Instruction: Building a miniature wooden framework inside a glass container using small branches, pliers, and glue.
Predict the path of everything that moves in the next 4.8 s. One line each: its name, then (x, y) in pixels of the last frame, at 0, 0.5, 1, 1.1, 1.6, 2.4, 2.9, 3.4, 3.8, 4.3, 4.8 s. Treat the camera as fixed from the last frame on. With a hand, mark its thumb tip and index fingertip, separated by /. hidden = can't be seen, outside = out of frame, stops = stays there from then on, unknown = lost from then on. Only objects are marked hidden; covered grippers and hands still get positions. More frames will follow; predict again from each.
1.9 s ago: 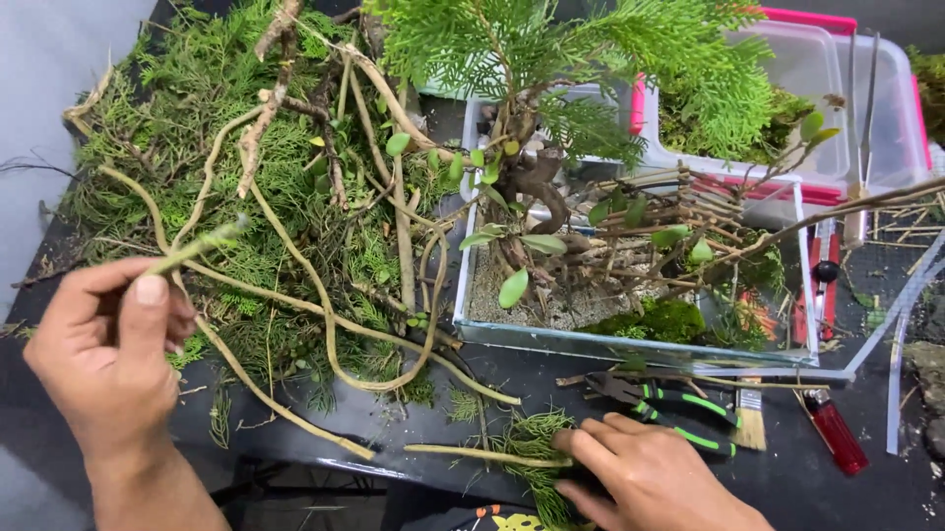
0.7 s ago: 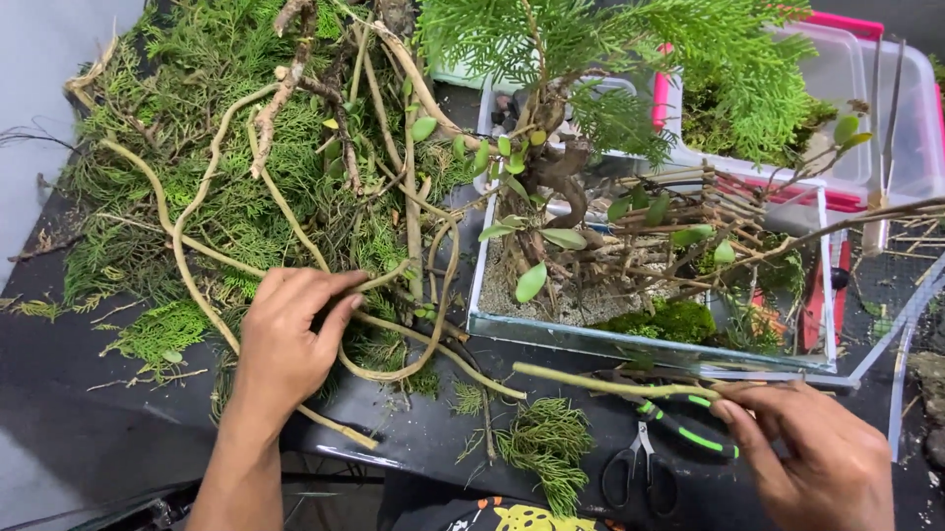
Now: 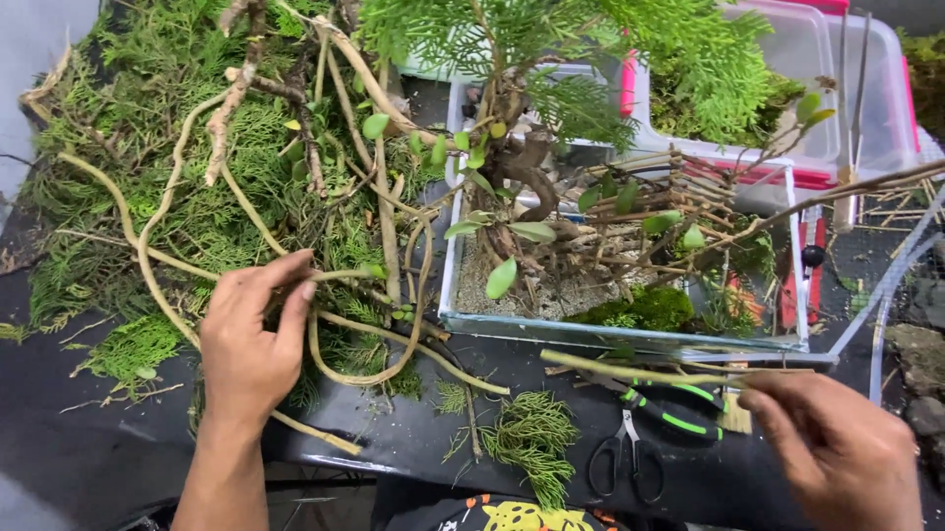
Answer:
short curved green stem: (334, 276) (327, 296) stops
long pale green stem: (638, 373) (584, 419) stops
bent brown twig: (697, 365) (697, 365) (712, 368) (707, 380) (759, 377) (852, 200) (843, 195) (828, 187) (826, 181) (816, 185) (811, 181)
left hand: (313, 292)/(305, 258) (512, 453)/(523, 420) (546, 469)/(560, 444) (541, 458)/(553, 432) (525, 381)/(532, 345) (695, 203)/(691, 183) (716, 199)/(674, 208) (655, 159)/(674, 200) (677, 161)/(690, 184) (681, 164)/(689, 185) (668, 172)/(685, 180)
right hand: (745, 399)/(742, 390) (702, 400)/(710, 390) (700, 389)/(696, 388) (707, 403)/(704, 403) (862, 419)/(861, 400) (804, 228)/(812, 226) (793, 229)/(806, 224) (929, 203)/(904, 201) (888, 205)/(871, 197) (839, 224)/(845, 206) (809, 227)/(812, 192)

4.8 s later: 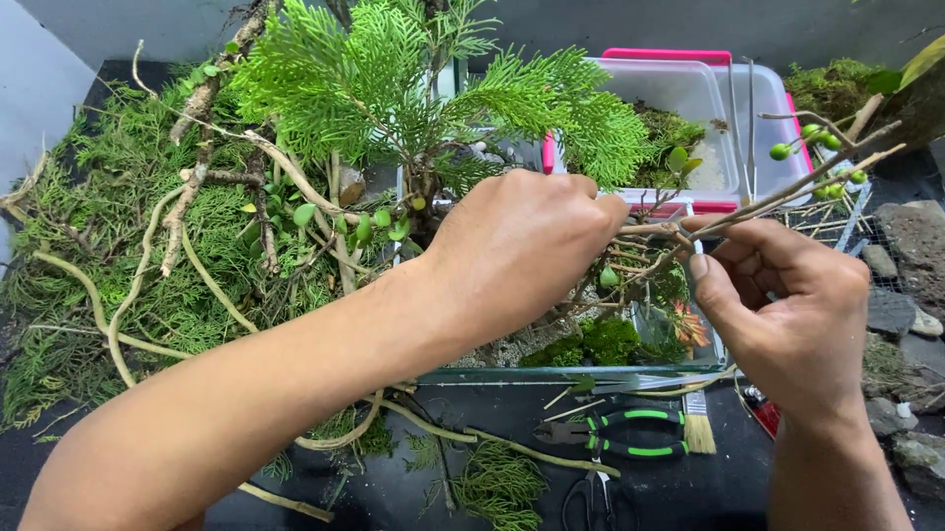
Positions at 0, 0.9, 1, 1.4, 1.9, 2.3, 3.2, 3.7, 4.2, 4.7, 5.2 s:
bent brown twig: (635, 230) (634, 227) (634, 230) (601, 236) (383, 301) (360, 344) (404, 415) (495, 498) (483, 472) (526, 445) (573, 427)
translucent glue stick: (676, 381) (676, 381) (676, 381) (676, 381) (676, 381) (676, 381) (712, 415) outside (458, 484) (482, 494) outside
red lighter: (762, 412) (762, 412) (762, 412) (762, 412) (762, 412) (762, 412) (762, 412) (762, 412) (768, 417) (771, 420) (796, 388)
left hand: (566, 220)/(584, 225) (571, 216)/(584, 223) (567, 217)/(583, 224) (557, 299)/(558, 252) (398, 314)/(402, 277) (381, 358)/(382, 323) (420, 414)/(423, 389) (510, 518)/(520, 491) (481, 496)/(494, 483) (510, 476)/(528, 462) (545, 475)/(557, 445)
right hand: (692, 255)/(690, 226) (688, 254)/(694, 248) (687, 254)/(697, 249) (850, 279)/(844, 252) (777, 161)/(801, 170) (763, 351)/(772, 361) (736, 419)/(734, 392) (567, 496)/(550, 467) (717, 414)/(696, 410) (762, 445)/(771, 410) (796, 412)/(772, 371)

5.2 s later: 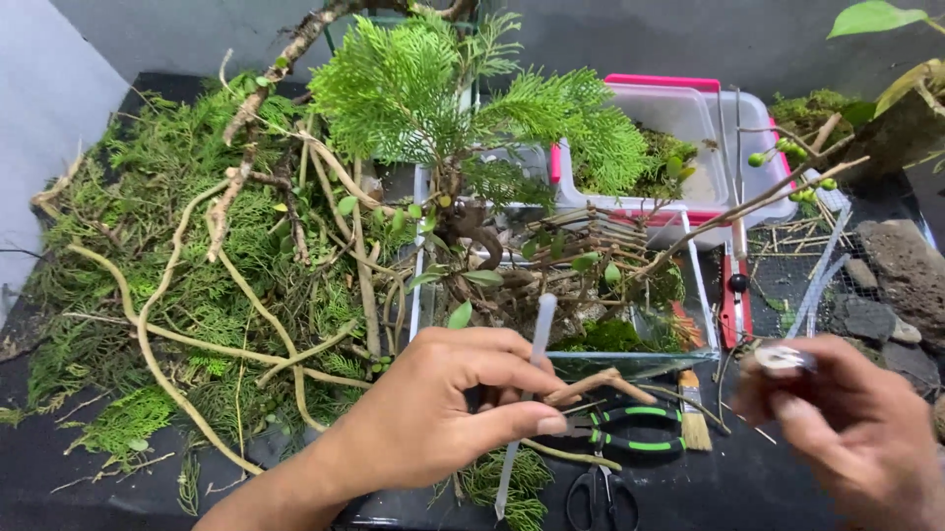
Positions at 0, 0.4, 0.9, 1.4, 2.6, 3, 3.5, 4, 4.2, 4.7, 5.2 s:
bent brown twig: (586, 386) (605, 359) (590, 372) (572, 399) (570, 411) stops
translucent glue stick: (524, 401) (521, 373) (508, 361) (516, 367) (510, 374) (509, 375) (507, 374) (504, 372) stops
red lighter: (783, 381) (685, 290) (626, 297) (627, 312) (615, 329) stops
left hand: (563, 425)/(572, 405) (573, 408)/(581, 376) (562, 400)/(572, 375) (543, 423)/(550, 407) (540, 432)/(548, 415) (540, 433)/(545, 416) stops
right hand: (782, 399)/(760, 363) (681, 307)/(669, 272) (632, 278)/(607, 328) (644, 278)/(628, 344) (619, 288)/(626, 355) (619, 288)/(626, 358) (621, 288)/(628, 354) (618, 287)/(626, 360) stops

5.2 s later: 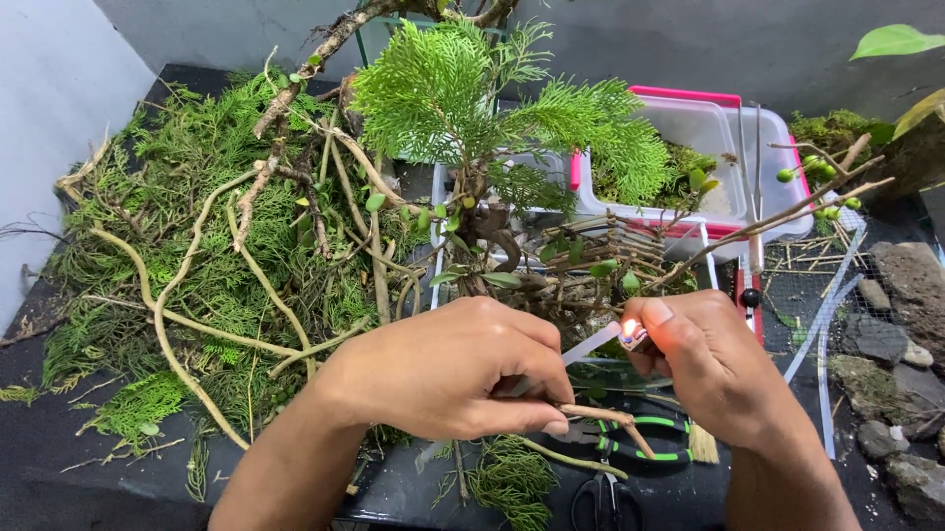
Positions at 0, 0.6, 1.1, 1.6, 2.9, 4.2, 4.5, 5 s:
bent brown twig: (594, 413) (600, 423) (606, 435) (612, 430) (624, 436) (617, 448) stops
translucent glue stick: (554, 367) (545, 394) (553, 414) (552, 409) (561, 415) (584, 428) stops
left hand: (564, 432)/(563, 420) (571, 436)/(557, 426) (577, 443)/(567, 436) (586, 439)/(602, 431) (594, 442)/(616, 435) (588, 452)/(590, 447) stops
right hand: (647, 298)/(652, 370) (651, 298)/(655, 366) (648, 299)/(638, 367) (653, 301)/(656, 367) (655, 304)/(655, 366) (639, 302)/(637, 359) (638, 304)/(624, 360) (633, 303)/(617, 363)

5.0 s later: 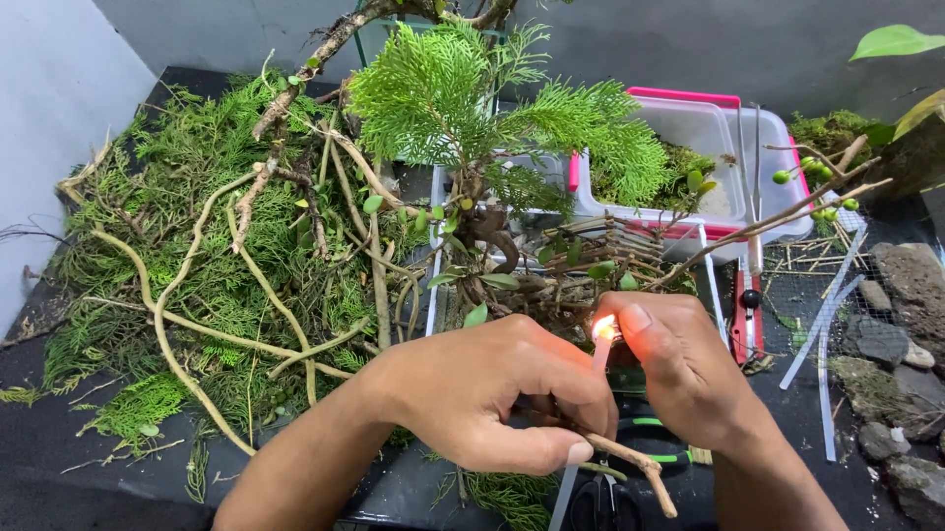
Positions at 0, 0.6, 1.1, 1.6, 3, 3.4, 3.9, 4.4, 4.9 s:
bent brown twig: (611, 448) (611, 449) (611, 446) (610, 447) (636, 469) (653, 472) (662, 416) (473, 270) (453, 220)
translucent glue stick: (580, 428) (580, 428) (577, 426) (573, 426) (569, 441) (588, 435) (597, 395) (701, 327) (652, 384)
red lighter: (617, 339) (616, 340) (620, 340) (619, 341) (759, 416) (764, 460) (764, 460) hidden hidden
left hand: (584, 450)/(588, 450) (583, 451)/(590, 452) (586, 452)/(589, 452) (586, 453)/(583, 451) (602, 473)/(592, 465) (624, 480)/(610, 465) (630, 429)/(645, 410) (481, 272)/(506, 250) (437, 182)/(456, 195)
right hand: (629, 303)/(614, 363) (633, 301)/(622, 363) (633, 301)/(611, 368) (631, 301)/(621, 366) (749, 416)/(771, 430) (784, 405)/(780, 411) (599, 424)/(588, 397) (687, 368)/(666, 326) (649, 396)/(637, 377)

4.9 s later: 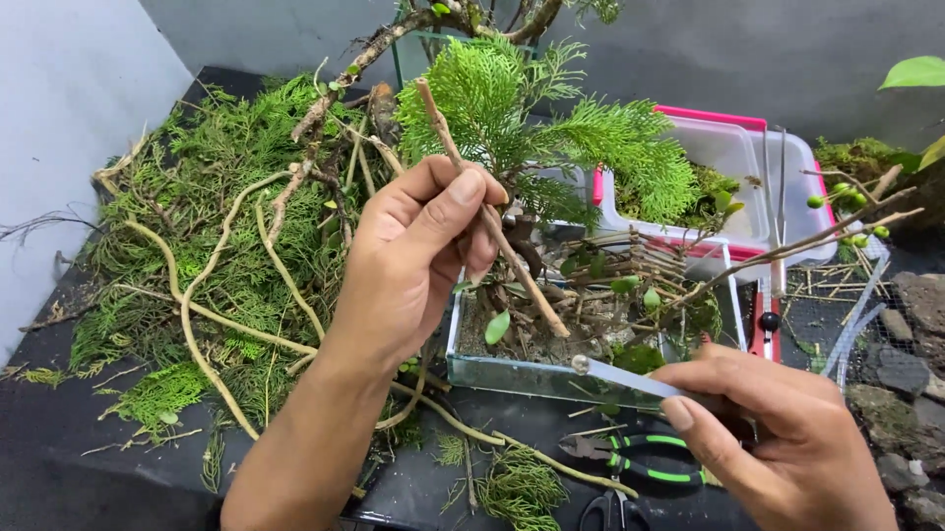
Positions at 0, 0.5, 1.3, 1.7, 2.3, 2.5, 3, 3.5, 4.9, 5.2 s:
bent brown twig: (490, 221) (500, 225) (490, 222) (489, 221) (488, 220) (486, 220) (492, 227) (488, 225) (549, 354) (544, 336)
translucent glue stick: (672, 394) (665, 383) (666, 375) (666, 376) (663, 373) (662, 373) (671, 367) (669, 364) (726, 324) (718, 336)
left hand: (478, 184)/(495, 198) (489, 185)/(500, 204) (480, 185)/(488, 200) (478, 187)/(488, 195) (477, 187)/(482, 195) (477, 189)/(486, 200) (488, 199)/(496, 209) (482, 191)/(488, 203) (583, 337)/(536, 359) (580, 325)/(524, 342)
right hand: (668, 404)/(656, 386) (660, 390)/(647, 384) (669, 384)/(646, 378) (669, 387)/(652, 386) (665, 386)/(663, 386) (664, 385)/(663, 385) (674, 377)/(670, 377) (672, 377)/(668, 370) (725, 331)/(727, 309) (718, 346)/(709, 324)

